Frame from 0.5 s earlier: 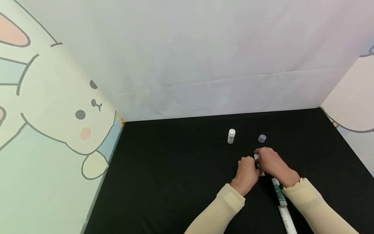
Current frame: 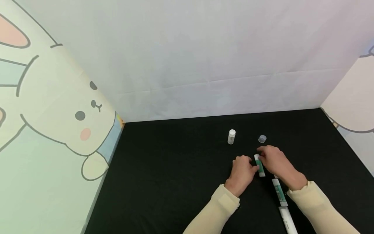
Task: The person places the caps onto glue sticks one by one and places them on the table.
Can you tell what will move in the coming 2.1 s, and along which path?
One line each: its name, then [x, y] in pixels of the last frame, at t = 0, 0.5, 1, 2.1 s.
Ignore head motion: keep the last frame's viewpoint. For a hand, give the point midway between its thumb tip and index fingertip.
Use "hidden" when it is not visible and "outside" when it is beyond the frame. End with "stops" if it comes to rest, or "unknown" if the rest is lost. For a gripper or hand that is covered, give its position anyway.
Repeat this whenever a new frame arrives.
left hand: [258, 168] [239, 150] [232, 143] unknown
right hand: [261, 155] [266, 147] [268, 143] unknown

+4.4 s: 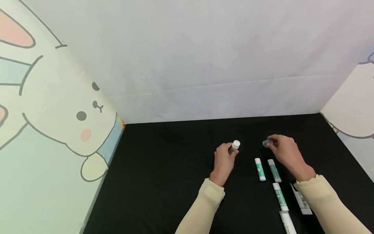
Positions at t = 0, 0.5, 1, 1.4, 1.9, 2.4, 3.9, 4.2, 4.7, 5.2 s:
white glue stick: [234, 148] [235, 152] [236, 156] [236, 159] [237, 162] [241, 167] [243, 170] [244, 171] [245, 172] [247, 172]
clear plastic cap: [268, 143] [269, 146] [267, 150] [265, 154] [261, 157] [257, 162] [253, 165] [253, 166] [254, 167] [255, 168]
left hand: [239, 150] [240, 155] [242, 159] [242, 162] [244, 166] [248, 170] [250, 173] [251, 173] [253, 174] [254, 177]
right hand: [271, 143] [272, 146] [272, 150] [269, 155] [266, 159] [262, 163] [255, 167] stops

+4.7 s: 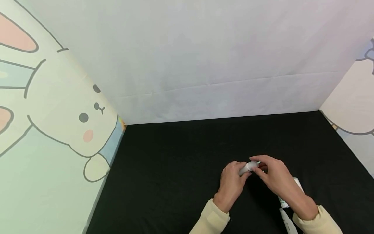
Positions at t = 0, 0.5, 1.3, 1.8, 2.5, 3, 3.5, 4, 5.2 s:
white glue stick: [245, 170] [246, 170] [247, 173] [253, 178] [263, 189] [266, 194] [265, 196] [265, 196] hidden
clear plastic cap: [253, 165] [254, 166] [253, 170] [260, 173] [265, 178] [264, 181] [261, 181] [261, 181] hidden
left hand: [253, 172] [253, 174] [252, 178] [261, 184] [268, 195] [270, 199] [267, 202] [267, 197] unknown
right hand: [254, 166] [254, 167] [253, 171] [259, 174] [263, 178] [262, 180] [260, 182] [260, 182] unknown

